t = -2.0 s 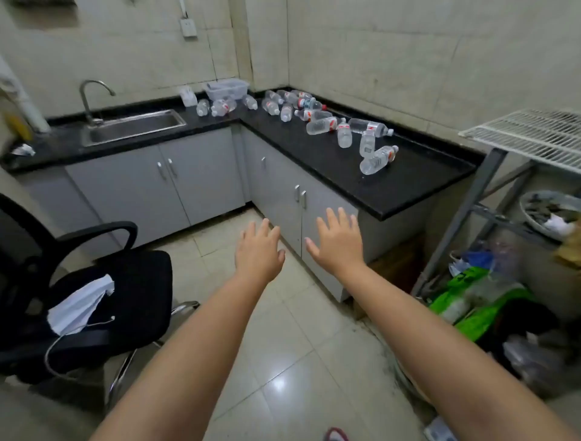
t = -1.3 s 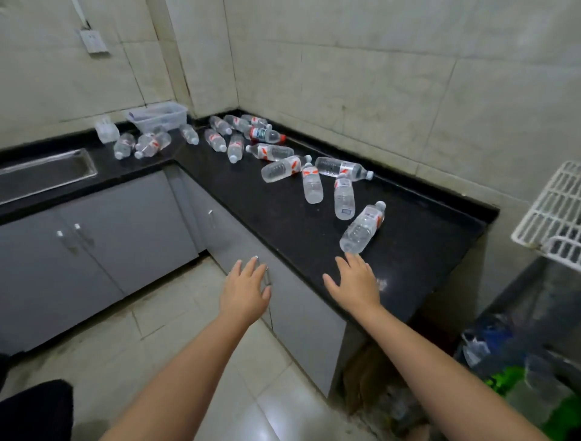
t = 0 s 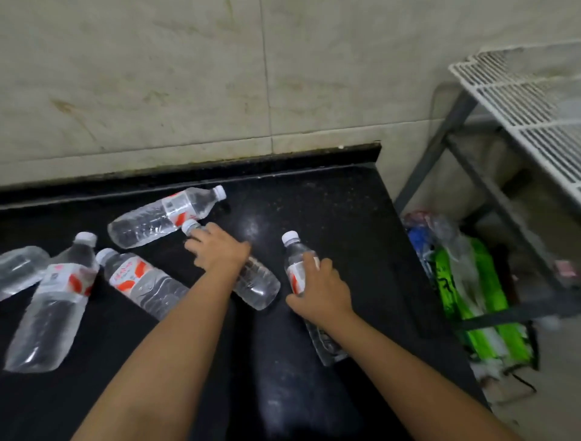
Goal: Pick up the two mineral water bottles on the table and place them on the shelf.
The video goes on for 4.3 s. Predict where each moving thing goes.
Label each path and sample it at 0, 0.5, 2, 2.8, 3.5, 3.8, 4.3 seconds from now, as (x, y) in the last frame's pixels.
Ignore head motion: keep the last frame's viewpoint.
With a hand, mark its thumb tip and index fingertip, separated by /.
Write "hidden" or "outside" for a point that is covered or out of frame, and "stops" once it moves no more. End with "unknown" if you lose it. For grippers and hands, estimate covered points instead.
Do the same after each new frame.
clear water bottle with white cap and red-white label: (313, 298) (309, 298) outside outside outside outside outside
clear water bottle with white cap and red-white label: (234, 266) (229, 296) outside outside outside outside outside
left hand: (248, 241)/(208, 228) (249, 270)/(230, 242) outside outside outside outside outside
right hand: (289, 294)/(304, 252) (287, 279)/(306, 247) outside outside outside outside outside

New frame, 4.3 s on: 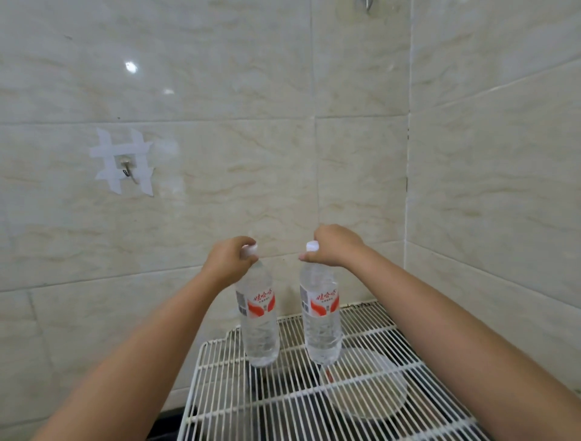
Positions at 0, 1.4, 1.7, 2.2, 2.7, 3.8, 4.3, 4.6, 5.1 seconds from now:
clear water bottle with white cap and red-white label: (320, 305) (286, 291) (283, 283) stops
clear water bottle with white cap and red-white label: (258, 307) (256, 294) (251, 287) stops
left hand: (255, 252)/(250, 239) (255, 256)/(252, 235) (187, 278)/(189, 257) unknown
right hand: (298, 257)/(319, 252) (273, 247)/(278, 231) (244, 272)/(248, 248) outside unknown

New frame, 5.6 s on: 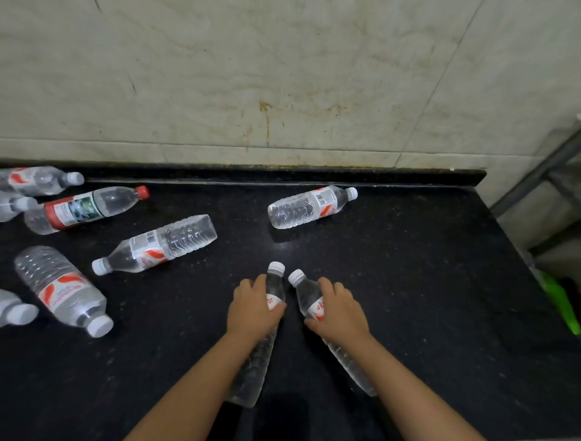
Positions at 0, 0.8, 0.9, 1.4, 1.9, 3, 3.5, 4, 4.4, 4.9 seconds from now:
clear water bottle with white cap and red-white label: (332, 330) (336, 335) (353, 344) outside outside outside outside outside outside outside
clear water bottle with white cap and red-white label: (259, 335) (232, 333) (234, 336) (517, 307) outside outside outside outside outside outside
left hand: (283, 299)/(264, 273) (259, 290)/(236, 272) (263, 295)/(241, 270) outside/(576, 262) outside outside outside outside outside outside
right hand: (304, 317)/(317, 280) (297, 309)/(316, 274) (313, 306)/(332, 263) outside unknown

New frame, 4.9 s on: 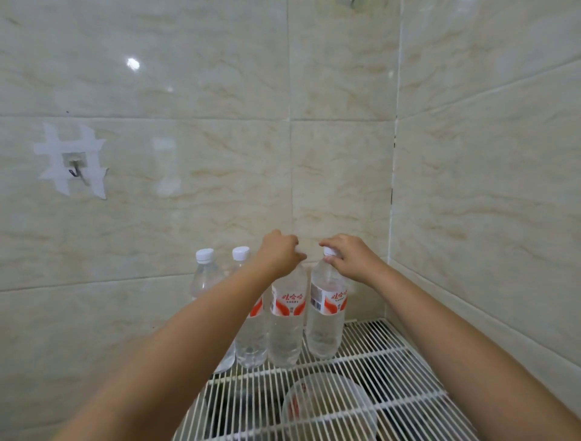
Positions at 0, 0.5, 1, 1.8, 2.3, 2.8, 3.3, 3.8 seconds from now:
clear water bottle with white cap and red-white label: (327, 304) (321, 303) (312, 300) stops
clear water bottle with white cap and red-white label: (288, 307) (283, 305) (282, 305) (278, 300) stops
left hand: (305, 251)/(295, 240) (286, 252)/(278, 246) (284, 254)/(277, 246) outside unknown
right hand: (323, 255)/(318, 238) (314, 257)/(307, 239) (304, 254)/(301, 237) (112, 421)/(120, 379) unknown

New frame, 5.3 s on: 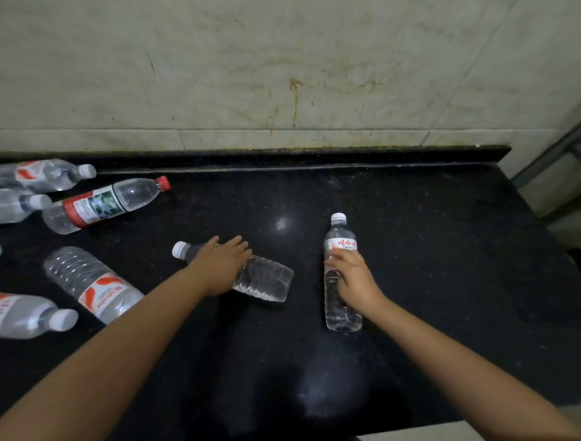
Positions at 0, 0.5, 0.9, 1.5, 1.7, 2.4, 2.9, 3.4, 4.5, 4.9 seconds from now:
clear water bottle with white cap and red-white label: (341, 274) (343, 275) (345, 295) (340, 295) (338, 295) (427, 294) outside outside outside outside
clear water bottle with white cap and red-white label: (234, 271) (245, 269) (260, 314) (261, 316) (264, 316) (356, 284) outside outside outside outside
left hand: (238, 264)/(253, 240) (267, 258)/(262, 260) (280, 309)/(284, 305) (276, 277)/(248, 254) (273, 276)/(249, 253) (370, 283)/(365, 243) outside outside outside outside
right hand: (341, 278)/(324, 269) (333, 253)/(350, 231) (327, 280)/(335, 249) (312, 270)/(339, 240) (312, 269)/(336, 240) (438, 292)/(454, 260) unknown

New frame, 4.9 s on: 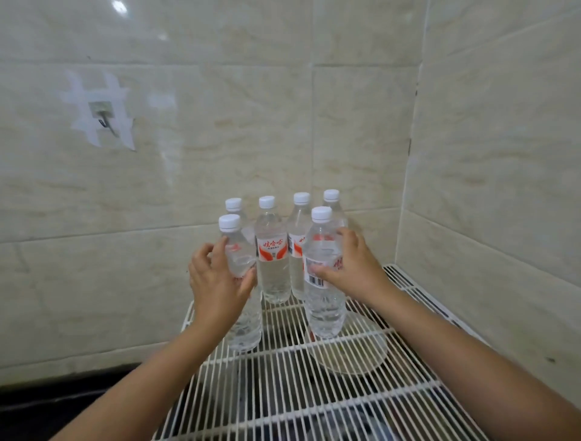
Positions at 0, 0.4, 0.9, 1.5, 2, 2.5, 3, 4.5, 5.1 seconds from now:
clear water bottle with white cap and red-white label: (323, 274) (324, 276) (293, 266) (270, 268) (273, 269) (273, 269) (273, 267) hidden hidden
clear water bottle with white cap and red-white label: (239, 284) (235, 288) (235, 268) (229, 277) (231, 282) (233, 280) (238, 272) hidden hidden
left hand: (252, 268)/(221, 235) (235, 230)/(222, 203) (237, 213)/(231, 194) (230, 224)/(224, 214) (229, 231)/(230, 211) (243, 224)/(230, 207) (247, 216)/(234, 197) unknown
right hand: (309, 263)/(331, 228) (313, 230)/(313, 199) (278, 211)/(280, 197) (258, 215)/(262, 197) (263, 218)/(265, 198) (261, 216)/(264, 201) (256, 213)/(262, 198) outside unknown

